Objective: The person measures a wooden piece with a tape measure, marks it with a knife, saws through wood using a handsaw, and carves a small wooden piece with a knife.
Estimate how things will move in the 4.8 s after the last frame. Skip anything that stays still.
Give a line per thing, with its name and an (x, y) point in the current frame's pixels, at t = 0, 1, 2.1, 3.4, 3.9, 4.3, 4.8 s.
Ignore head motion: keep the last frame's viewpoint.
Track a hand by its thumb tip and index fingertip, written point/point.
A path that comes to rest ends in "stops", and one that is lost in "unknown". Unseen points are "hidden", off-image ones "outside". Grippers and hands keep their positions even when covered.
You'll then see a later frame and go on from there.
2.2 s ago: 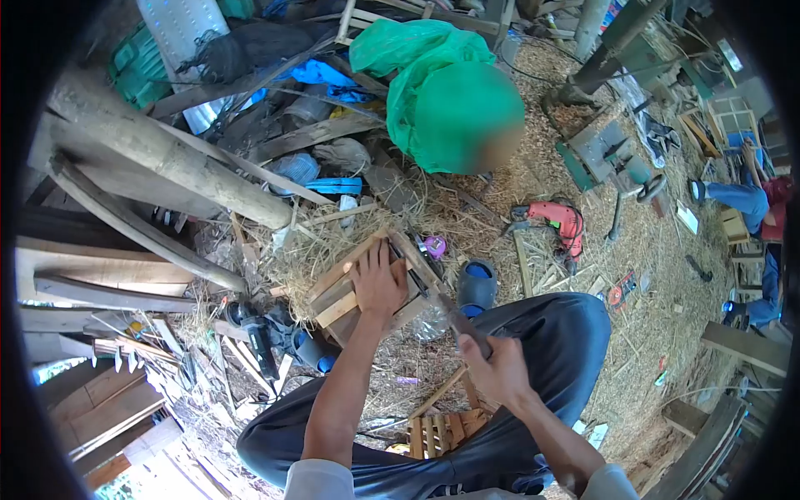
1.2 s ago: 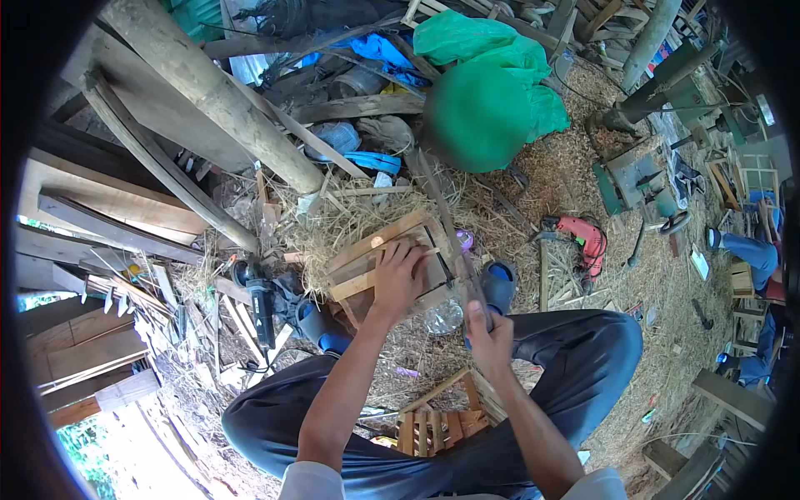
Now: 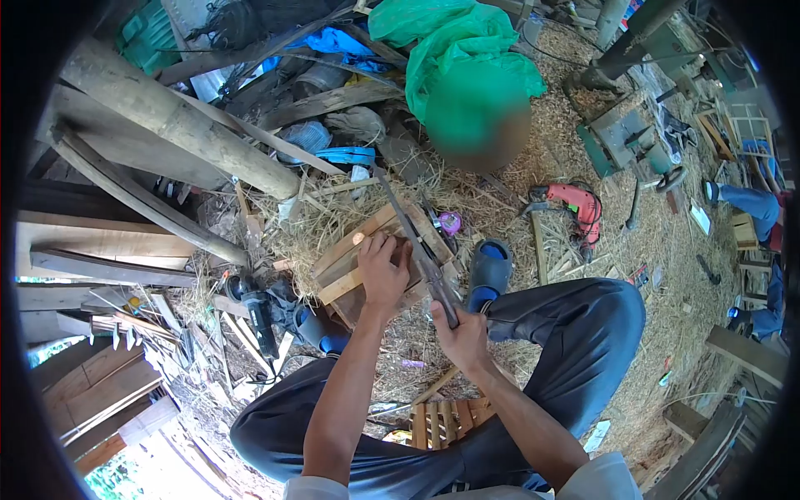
handsaw with dark wooden handle: (422, 256) (424, 265) (439, 297) (422, 256) (438, 293) (439, 294) (450, 247)
right hand: (434, 306)/(444, 324) (434, 315)/(439, 320) (444, 333)/(456, 356) (431, 306)/(438, 320) (441, 331)/(446, 334) (441, 336)/(448, 355) (471, 304)/(476, 339)

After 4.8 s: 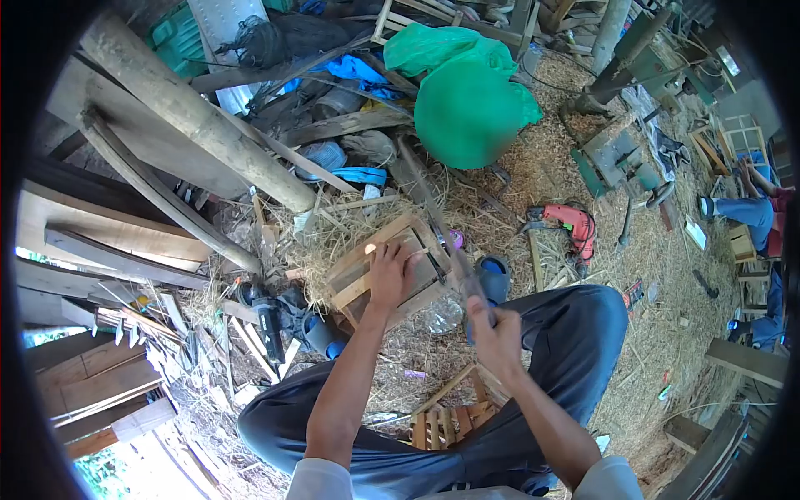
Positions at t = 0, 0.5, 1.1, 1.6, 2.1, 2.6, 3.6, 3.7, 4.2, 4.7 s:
handsaw with dark wooden handle: (452, 250) (439, 262) (444, 275) (433, 264) (444, 280) (440, 266) (440, 275) (435, 266) (448, 269) (454, 249)
right hand: (470, 298)/(475, 333) (456, 302)/(462, 330) (448, 301)/(459, 322) (450, 312)/(456, 322) (456, 324)/(462, 330) (447, 299)/(460, 323) (453, 321)/(457, 333) (448, 310)/(452, 318) (455, 291)/(466, 314) (476, 295)/(485, 321)

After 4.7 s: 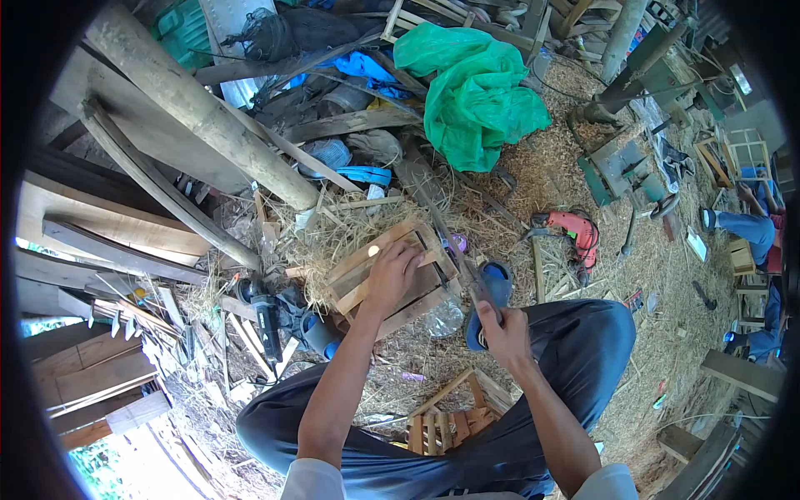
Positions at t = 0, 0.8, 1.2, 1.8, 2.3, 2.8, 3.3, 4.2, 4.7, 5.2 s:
handsaw with dark wooden handle: (460, 256) (458, 263) (457, 257) (429, 239) (456, 226) (456, 228) (455, 230) (473, 218) (354, 260) (392, 261)
short pale wooden slat: (428, 259) (429, 260) (427, 260) (408, 247) (414, 252) (416, 253) (413, 259) (432, 255) (405, 278) (405, 278)
thin black knife: (431, 256) (431, 256) (431, 256) (431, 256) (431, 256) (431, 256) (431, 256) (371, 254) (334, 253) hidden
left hand: (421, 259)/(419, 252) (412, 227)/(404, 220) (416, 238)/(405, 227) (415, 250)/(400, 234) (425, 291)/(405, 237) (432, 291)/(409, 241) (433, 293)/(405, 240) (444, 296)/(426, 236) (335, 274)/(334, 270) (343, 282)/(336, 278)
right hand: (482, 304)/(488, 330) (488, 303)/(498, 325) (481, 303)/(488, 323) (448, 269)/(462, 284) (474, 257)/(485, 279) (466, 258)/(479, 279) (447, 290)/(461, 271) (469, 256)/(482, 249) (362, 288)/(375, 276) (392, 286)/(411, 278)

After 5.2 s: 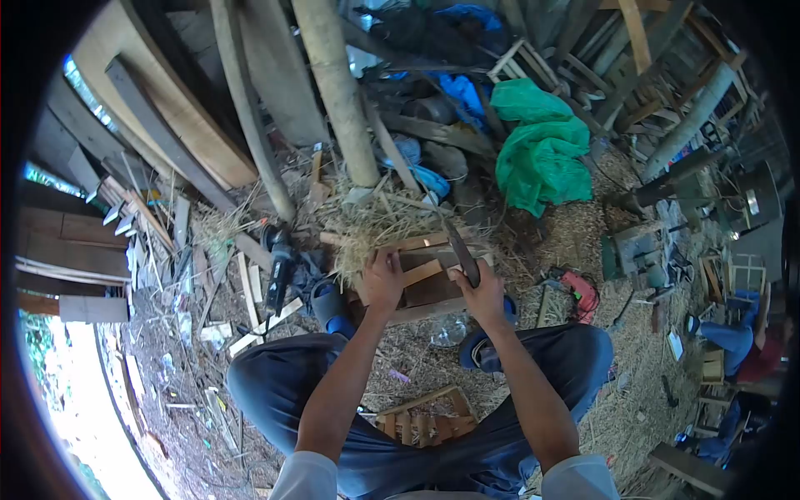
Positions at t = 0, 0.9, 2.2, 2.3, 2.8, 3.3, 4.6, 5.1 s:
handsaw with dark wooden handle: (460, 250) (537, 270) (514, 260) (511, 265) (531, 248) (543, 248) (512, 234) (519, 227)
short pale wooden slat: (482, 262) (517, 256) (498, 235) (498, 234) (504, 253) stops
left hand: (399, 256)/(392, 251) (491, 239)/(488, 227) (484, 250)/(476, 239) stops
right hand: (454, 270)/(468, 270) (546, 300)/(542, 319) (511, 285)/(519, 301) (506, 287)/(512, 303) (537, 266)/(542, 289) (552, 270)/(556, 293) (522, 239)/(526, 267) (522, 227)/(535, 246)

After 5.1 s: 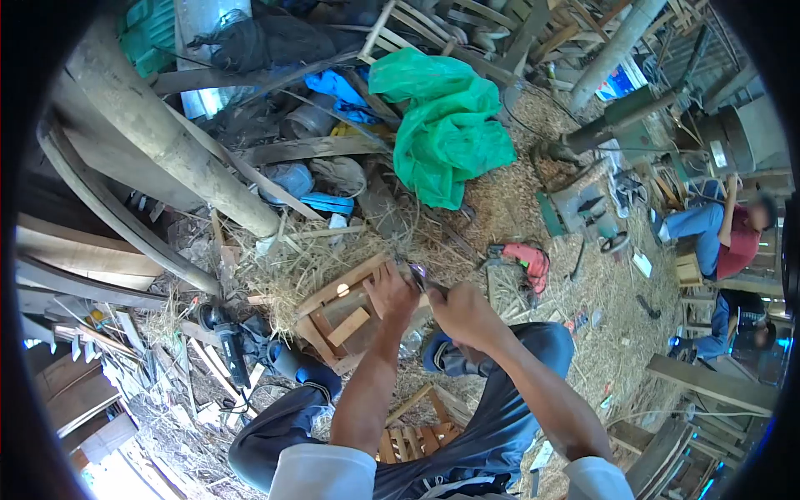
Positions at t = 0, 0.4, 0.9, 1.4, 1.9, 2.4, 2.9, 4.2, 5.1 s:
handsaw with dark wooden handle: (426, 282) (433, 287) (442, 302) (431, 285) (432, 290) (432, 291) (427, 286) (456, 302) (429, 277)
short pale wooden slat: (422, 300) (421, 299) (424, 299) hidden hidden hidden hidden (441, 333) (412, 367)
left hand: (406, 279)/(390, 261) (408, 278)/(390, 260) (406, 276)/(391, 262) (405, 278)/(393, 268) (409, 278)/(394, 263) (404, 275)/(393, 268) (406, 273)/(391, 262) (425, 329)/(420, 330) (376, 382)/(390, 376)
right hand: (429, 289)/(452, 292) (441, 299)/(455, 305) (454, 322)/(459, 287) (441, 301)/(442, 278) (446, 304)/(449, 276) (437, 306)/(444, 278) (435, 302)/(444, 275) (494, 301)/(493, 295) (448, 358)/(463, 317)

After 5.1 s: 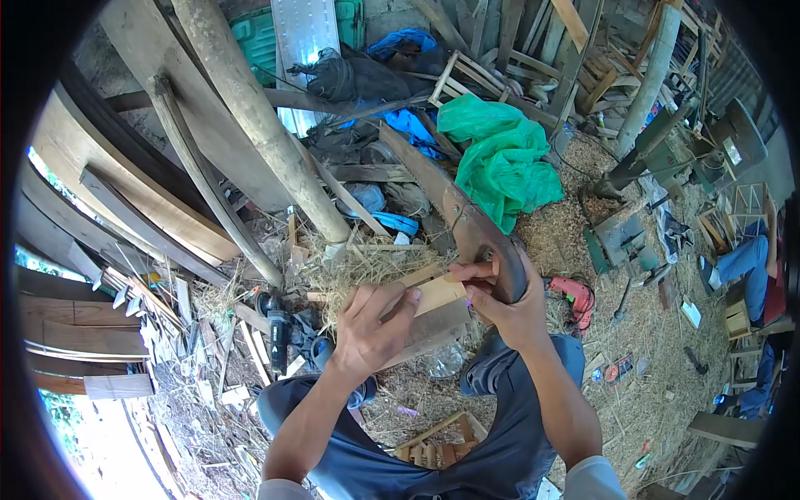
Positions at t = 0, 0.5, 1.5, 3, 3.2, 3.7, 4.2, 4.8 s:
handsaw with dark wooden handle: (456, 212) (460, 211) (469, 225) (416, 257) (448, 270) (433, 267) (454, 262) (432, 262)
short pale wooden slat: (436, 294) (437, 296) (438, 294) (363, 295) (360, 310) (382, 296) (354, 327) (354, 315)
left hand: (404, 311)/(417, 297) (409, 311)/(420, 298) (445, 310)/(438, 273) (361, 288)/(366, 284) (362, 307)/(364, 300) (383, 295)/(382, 288) (349, 315)/(346, 311) (356, 320)/(353, 309)
right hand: (468, 288)/(483, 254) (474, 291)/(488, 259) (467, 284)/(481, 256) (435, 293)/(440, 282) (471, 295)/(473, 283) (453, 309)/(454, 297) (474, 288)/(472, 279) (459, 290)/(459, 280)

